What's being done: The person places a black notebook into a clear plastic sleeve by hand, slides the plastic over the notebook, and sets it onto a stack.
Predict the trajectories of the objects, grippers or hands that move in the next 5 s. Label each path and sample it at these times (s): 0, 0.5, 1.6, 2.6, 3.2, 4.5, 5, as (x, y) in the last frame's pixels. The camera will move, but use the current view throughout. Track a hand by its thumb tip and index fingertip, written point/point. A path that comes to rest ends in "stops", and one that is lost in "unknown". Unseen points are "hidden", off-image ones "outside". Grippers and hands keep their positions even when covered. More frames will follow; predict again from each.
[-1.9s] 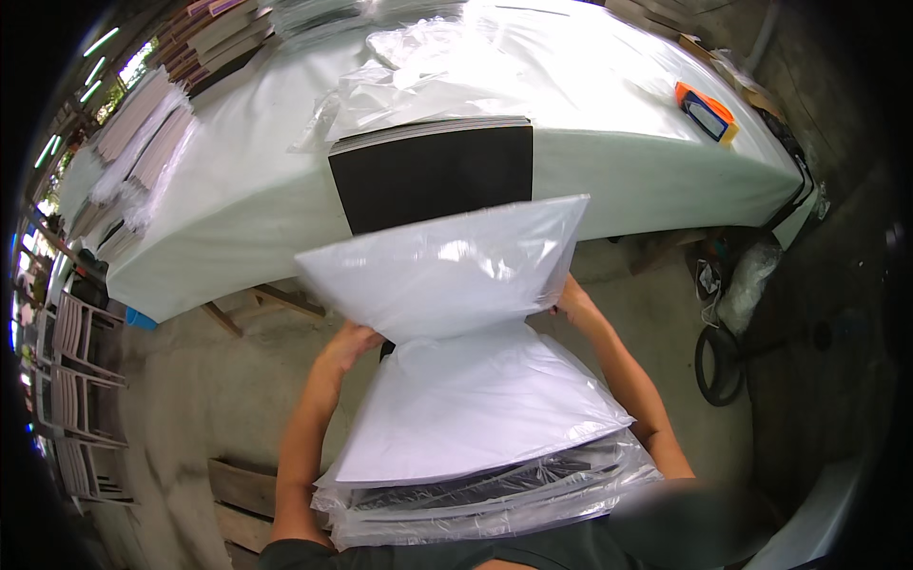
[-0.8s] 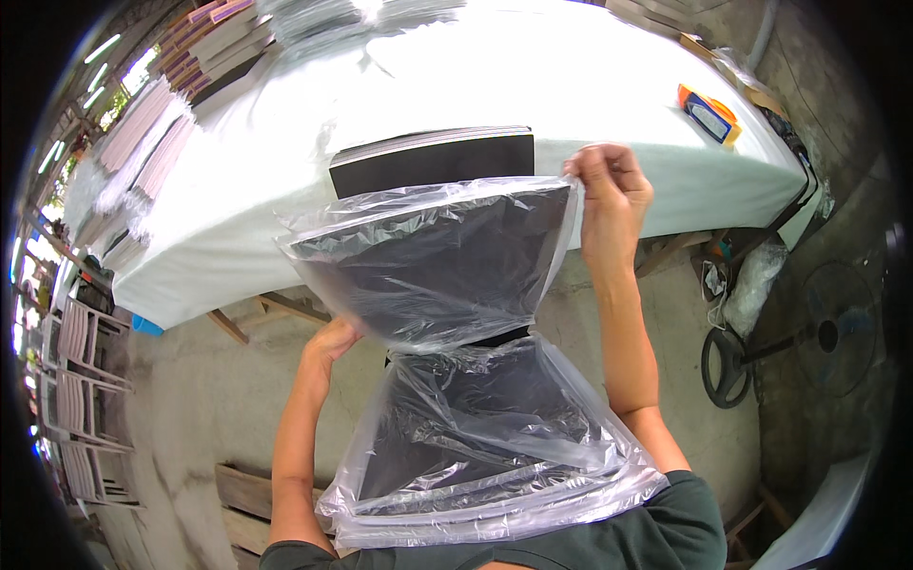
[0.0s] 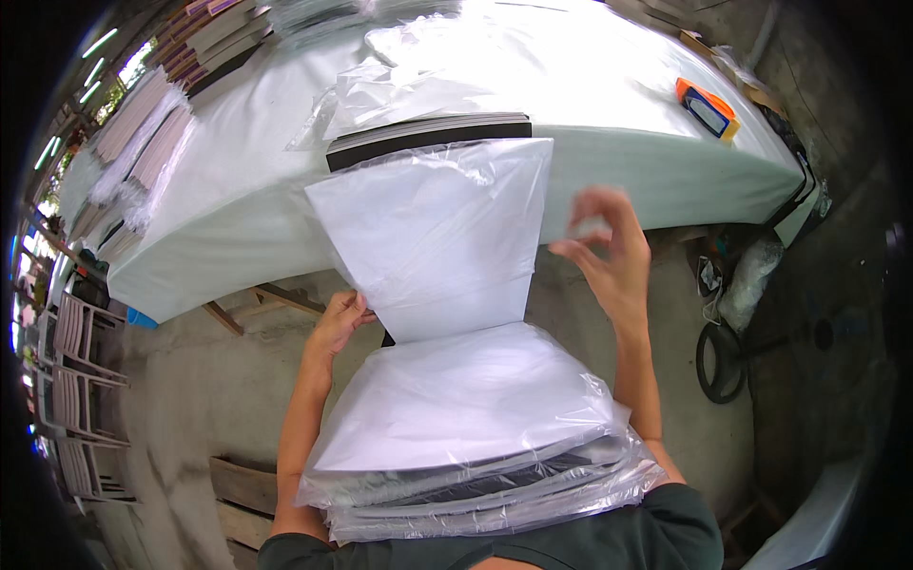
black and white board: (442, 245) (447, 254) (468, 394) stops
clear plastic sleeve: (442, 238) (456, 233) (468, 399) stops
clear plastic sleeve: hidden hidden hidden hidden (442, 68) (333, 221) (403, 236)
left hand: (359, 291)/(378, 296) (376, 306)/(384, 312) (348, 265)/(358, 233) (447, 89)/(455, 36) (430, 61)/(429, 5) (366, 206)/(371, 44) (427, 174)/(422, 111)
right hand: (571, 223)/(578, 216) (593, 189)/(579, 181) (559, 334)/(560, 333) (482, 100)/(489, 80) (438, 75)/(456, 50) (488, 90)/(485, 73) (467, 236)/(471, 212)

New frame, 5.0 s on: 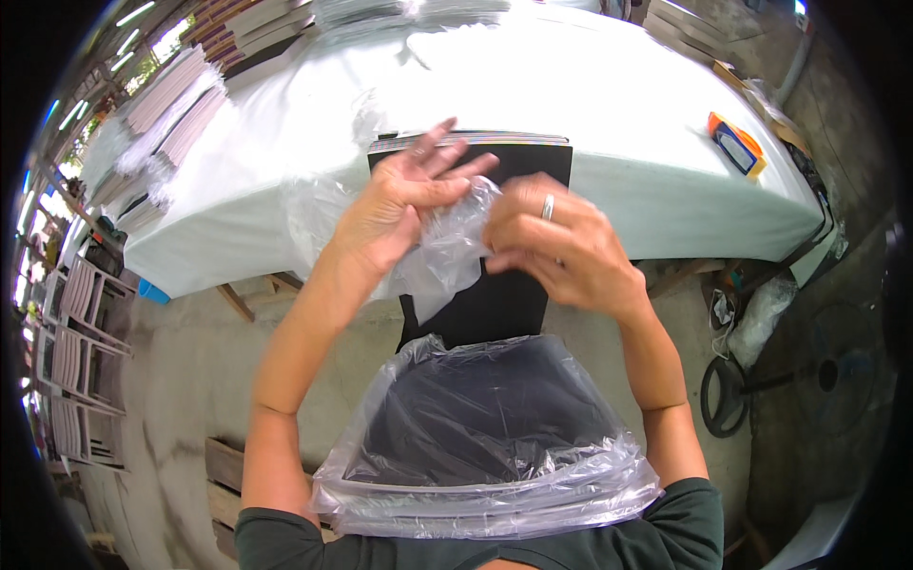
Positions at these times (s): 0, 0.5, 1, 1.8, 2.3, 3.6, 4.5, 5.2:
black and white board: (482, 271) (482, 271) (482, 271) (471, 265) (461, 283) (471, 319) (486, 411) (486, 411)
clear plastic sleeve: (435, 249) (452, 299) (418, 316) (469, 213) (469, 276) (475, 316) (490, 415) (490, 415)
clear plastic sleeve: hidden hidden hidden hidden hidden hidden outside (504, 337)
left hand: (463, 191)/(460, 126) (459, 317)/(458, 293) (345, 243)/(354, 209) (354, 205)/(350, 151) (358, 217)/(376, 183) (338, 248)/(331, 219) (512, 79)/(517, 29) (474, 337)/(492, 300)
right hand: (500, 257)/(507, 234) (509, 299)/(515, 258) (533, 316)/(475, 330) (581, 187)/(568, 135) (599, 229)/(591, 214) (592, 256)/(591, 251) (561, 144)/(572, 129) (582, 289)/(600, 287)

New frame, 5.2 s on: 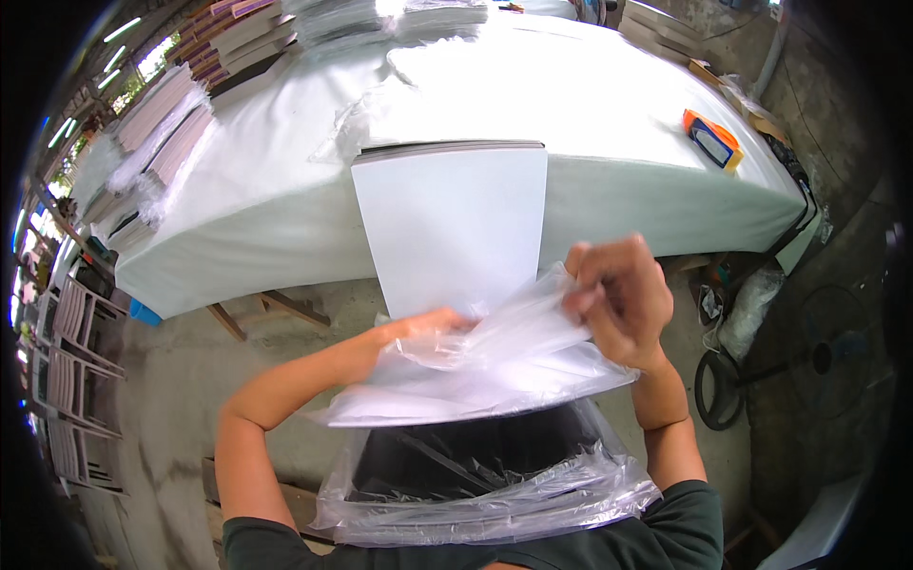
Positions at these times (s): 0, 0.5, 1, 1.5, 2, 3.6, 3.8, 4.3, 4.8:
black and white board: (456, 239) (456, 239) (456, 239) (456, 239) (465, 256) (490, 405) stops
clear plastic sleeve: (492, 331) (433, 309) (372, 290) (426, 284) (464, 218) (494, 409) stops
clear plastic sleeve: hidden hidden hidden hidden hidden hidden hidden (473, 118) (489, 175)
left hand: (464, 341)/(482, 304) (458, 342)/(439, 353) (366, 329)/(380, 321) (344, 244)/(367, 222) (344, 206)/(336, 173) (456, 121)/(451, 70) (517, 111)/(497, 70) (496, 73)/(512, 82) (496, 242)/(525, 197)
right hand: (565, 281)/(582, 278) (500, 290)/(523, 290) (559, 309)/(512, 344) (583, 317)/(552, 312) (562, 189)/(546, 144) (556, 128)/(550, 119) (541, 89)/(542, 89) (524, 122)/(516, 112) (530, 117)/(527, 109)

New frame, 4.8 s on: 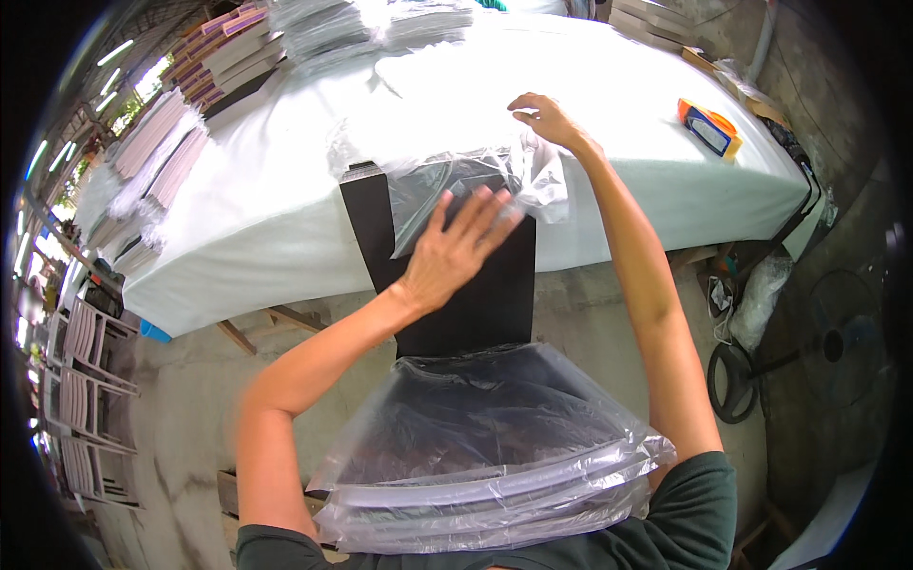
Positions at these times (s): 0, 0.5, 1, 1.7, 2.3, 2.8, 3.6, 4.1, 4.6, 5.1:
black and white board: (471, 285) (471, 285) (471, 285) (471, 285) (471, 285) (471, 285) (471, 285) (446, 273) (448, 302) (458, 289)
clear plastic sleeve: (471, 185) (477, 196) (491, 287) (459, 310) (417, 316) (419, 359) (476, 296) (437, 252) (451, 297) (458, 282)
left hand: (484, 251)/(507, 205) (501, 217)/(460, 134) (478, 261)/(500, 261) (466, 268)/(497, 276) (405, 245)/(414, 241) (307, 301)/(355, 283) (363, 291)/(381, 257) (335, 235)/(315, 198) (334, 266)/(358, 253) (390, 340)/(394, 329)
right hand: (513, 121)/(509, 112) (543, 189)/(524, 165) (542, 226)/(543, 227) (493, 311)/(496, 297) (468, 332)/(458, 318) (498, 366)/(499, 356) (590, 272)/(528, 246) (551, 212)/(536, 155) (566, 240)/(551, 223) (543, 304)/(536, 295)

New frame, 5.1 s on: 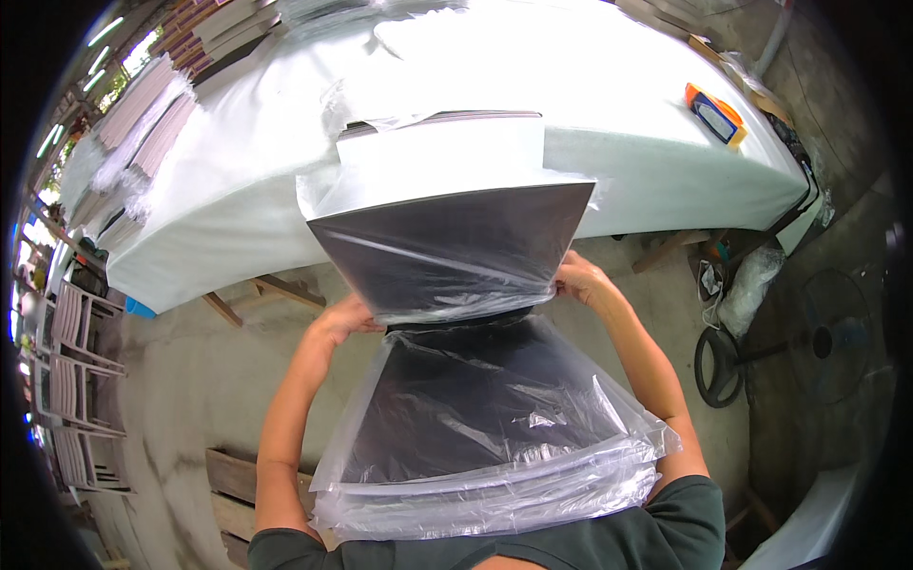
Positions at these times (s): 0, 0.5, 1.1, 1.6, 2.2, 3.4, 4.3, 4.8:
black and white board: (456, 256) (479, 393) stops
clear plastic sleeve: (456, 249) (483, 398) stops
clear plastic sleeve: hidden hidden (450, 69) (439, 50) (458, 200) (477, 221) (438, 254) (455, 292)
left hand: (384, 307)/(387, 296) (381, 336)/(380, 327) (474, 75)/(462, 26) (408, 12)/(431, 25) (440, 235)/(469, 209) (504, 213)/(494, 217) (469, 184)/(497, 201) (533, 289)/(514, 243)
right hand: (542, 275)/(536, 266) (542, 296)/(547, 295) (499, 43)/(505, 49) (521, 81)/(535, 55) (537, 198)/(530, 196) (607, 199)/(601, 198) (488, 221)/(490, 214) (490, 221)/(507, 214)

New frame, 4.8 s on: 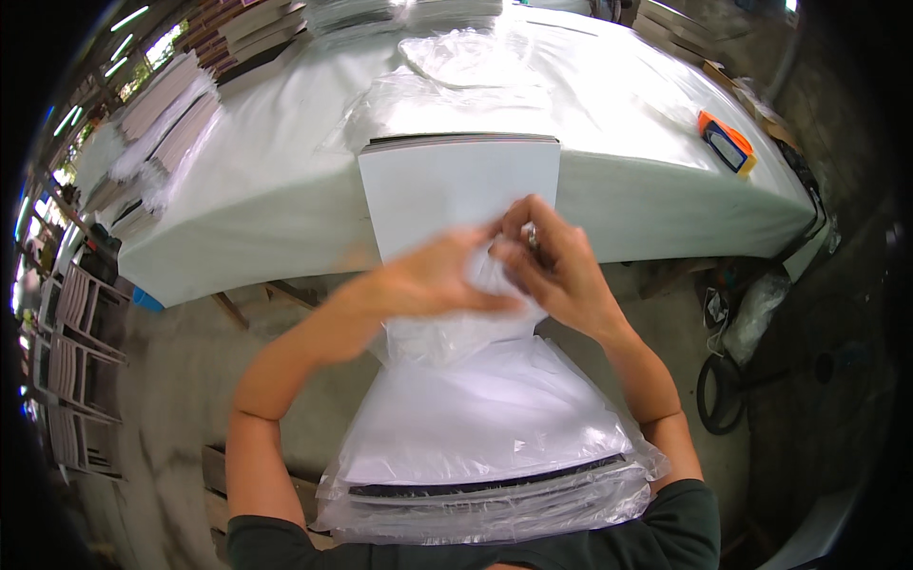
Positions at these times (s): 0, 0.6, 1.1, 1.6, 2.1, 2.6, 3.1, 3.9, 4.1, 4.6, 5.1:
black and white board: (456, 207) (456, 207) (456, 207) (455, 262) (460, 277) (469, 357) (465, 291) (466, 276) (458, 306) (477, 402) (477, 402)
clear plastic sleeve: (464, 313) (424, 295) (463, 285) (451, 209) (460, 262) (474, 357) (472, 288) (472, 273) (463, 301) (482, 402) (482, 402)
left hand: (539, 315)/(523, 268) (390, 322)/(426, 289) (347, 251)/(358, 213) (318, 181)/(301, 136) (382, 314)/(391, 299) (393, 349)/(401, 344) (398, 333)/(395, 315) (409, 338)/(397, 342) (402, 349)/(388, 352) (374, 369)/(381, 350) (435, 107)/(431, 56)
right hand: (501, 247)/(518, 241) (532, 247)/(498, 254) (559, 255)/(553, 241) (579, 203)/(575, 172) (540, 264)/(538, 254) (540, 314)/(534, 309) (556, 281)/(554, 284) (551, 306)/(554, 301) (544, 331)/(544, 331) (569, 322)/(563, 320) (489, 90)/(490, 83)

